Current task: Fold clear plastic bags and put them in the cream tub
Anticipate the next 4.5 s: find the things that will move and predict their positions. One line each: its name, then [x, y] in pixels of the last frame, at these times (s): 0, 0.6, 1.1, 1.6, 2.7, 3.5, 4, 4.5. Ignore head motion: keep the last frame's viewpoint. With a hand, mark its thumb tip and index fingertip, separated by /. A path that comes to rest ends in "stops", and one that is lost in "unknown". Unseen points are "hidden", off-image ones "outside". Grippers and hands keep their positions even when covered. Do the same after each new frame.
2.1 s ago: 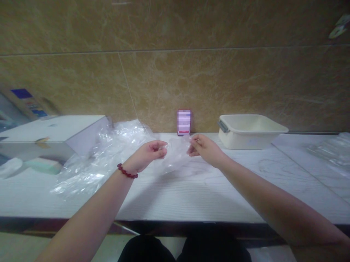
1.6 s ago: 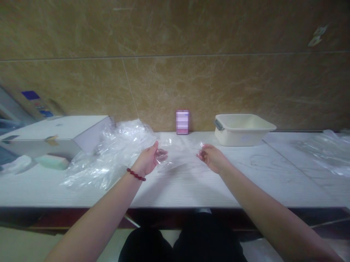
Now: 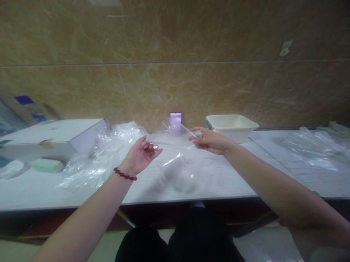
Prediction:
clear plastic bag: [174, 154] [178, 149] [167, 140] [173, 143] [178, 137] [178, 156] [177, 155] [176, 155]
left hand: [147, 138]/[145, 147] [160, 136]/[158, 135] [150, 126]/[149, 124] [159, 128]/[157, 126] [165, 127]/[164, 125] [169, 166]/[171, 166] [165, 153]/[165, 144] [156, 150]/[155, 144]
right hand: [194, 141]/[191, 132] [193, 134]/[191, 130] [194, 141]/[191, 140] [180, 132]/[181, 132] [192, 129]/[192, 125] [195, 167]/[188, 163] [186, 164]/[182, 160] [186, 167]/[182, 159]

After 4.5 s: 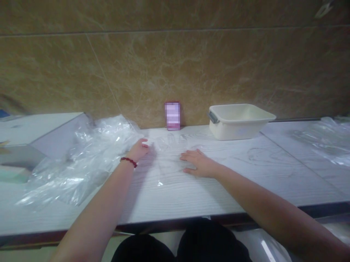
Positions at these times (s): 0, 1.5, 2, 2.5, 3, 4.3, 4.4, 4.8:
left hand: [149, 150]/[148, 142] [163, 166]/[158, 146] [195, 185]/[197, 165] [196, 176]/[196, 163] [192, 162]/[191, 157] [180, 153]/[183, 149] stops
right hand: [185, 172]/[180, 161] [198, 150]/[199, 140] [195, 144]/[195, 144] [196, 150]/[197, 149] [193, 146]/[195, 145] [194, 148]/[189, 145] [195, 148]/[190, 143] [193, 146]/[190, 141]

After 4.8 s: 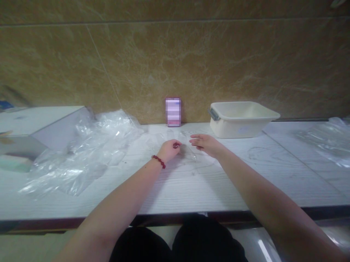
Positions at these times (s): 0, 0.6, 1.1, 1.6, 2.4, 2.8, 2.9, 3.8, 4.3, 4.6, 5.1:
clear plastic bag: [178, 151] [178, 151] [178, 151] [178, 151] [177, 150] [175, 151] [175, 151] [172, 151] stops
left hand: [178, 148]/[182, 145] [178, 147]/[181, 145] [176, 146]/[180, 144] [175, 148]/[178, 145] [182, 162]/[184, 154] [148, 140]/[144, 136] [148, 142]/[143, 139] [147, 141]/[146, 136] [152, 138]/[152, 131] [155, 148]/[154, 137] [152, 145]/[154, 144]
right hand: [192, 142]/[190, 137] [192, 147]/[189, 142] [192, 151]/[187, 146] [189, 158]/[186, 149] [192, 162]/[187, 147] [192, 163]/[187, 148] [192, 163]/[187, 147] [181, 146]/[179, 144] [155, 138]/[154, 132] [158, 138]/[158, 138] [171, 143]/[168, 144]

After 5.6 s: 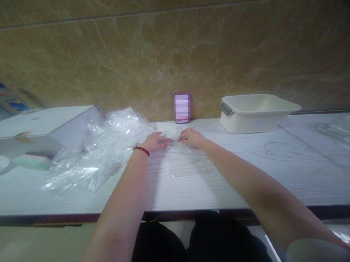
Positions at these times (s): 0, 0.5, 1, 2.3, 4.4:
clear plastic bag: [182, 149] [182, 149] [182, 148] [189, 141] [188, 138]
left hand: [169, 144]/[169, 140] [170, 147]/[170, 142] [168, 143]/[168, 139] [176, 144]/[179, 134] [178, 133]/[178, 132]
right hand: [182, 139]/[178, 141] [179, 141]/[177, 140] [184, 135]/[183, 132] [193, 127]/[193, 129] [197, 131]/[200, 129]

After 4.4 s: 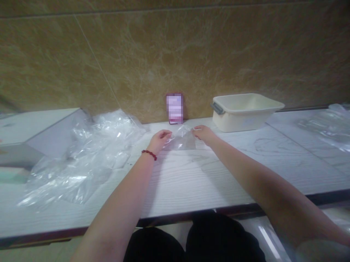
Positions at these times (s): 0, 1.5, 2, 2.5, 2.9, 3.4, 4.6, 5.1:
clear plastic bag: [182, 139] [183, 140] [186, 140] [186, 140] [186, 139] [187, 141] stops
left hand: [171, 134]/[171, 133] [171, 138]/[169, 137] [182, 144]/[180, 135] [201, 160]/[195, 146] [173, 140]/[165, 134] [174, 145]/[173, 140] [172, 137]/[170, 132] [197, 153]/[193, 143]
right hand: [191, 132]/[194, 129] [191, 133]/[193, 133] [195, 135]/[196, 135] [199, 137]/[198, 134] [199, 135]/[200, 134] [196, 134]/[198, 133] [198, 137]/[199, 130] [199, 137]/[199, 129]

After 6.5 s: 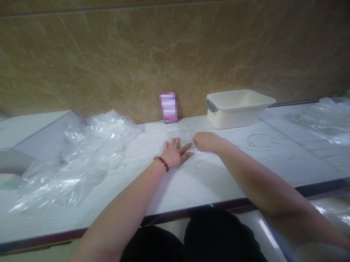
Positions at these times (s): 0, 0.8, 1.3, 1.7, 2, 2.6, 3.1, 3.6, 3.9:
clear plastic bag: [184, 140] [177, 135] [175, 140] [176, 138] [178, 141] [181, 138] [176, 131] [176, 133] [175, 134]
left hand: [191, 154]/[190, 144] [168, 130]/[177, 129] [165, 132]/[172, 132] [166, 134]/[169, 127] [164, 135]/[165, 130] [168, 136]/[169, 128] stops
right hand: [199, 146]/[198, 147] [188, 137]/[186, 137] [185, 136]/[186, 136] [187, 131]/[185, 129] [190, 131]/[189, 132] [193, 132]/[195, 131] [190, 123]/[192, 125] [187, 127]/[185, 130] [185, 132]/[185, 132]

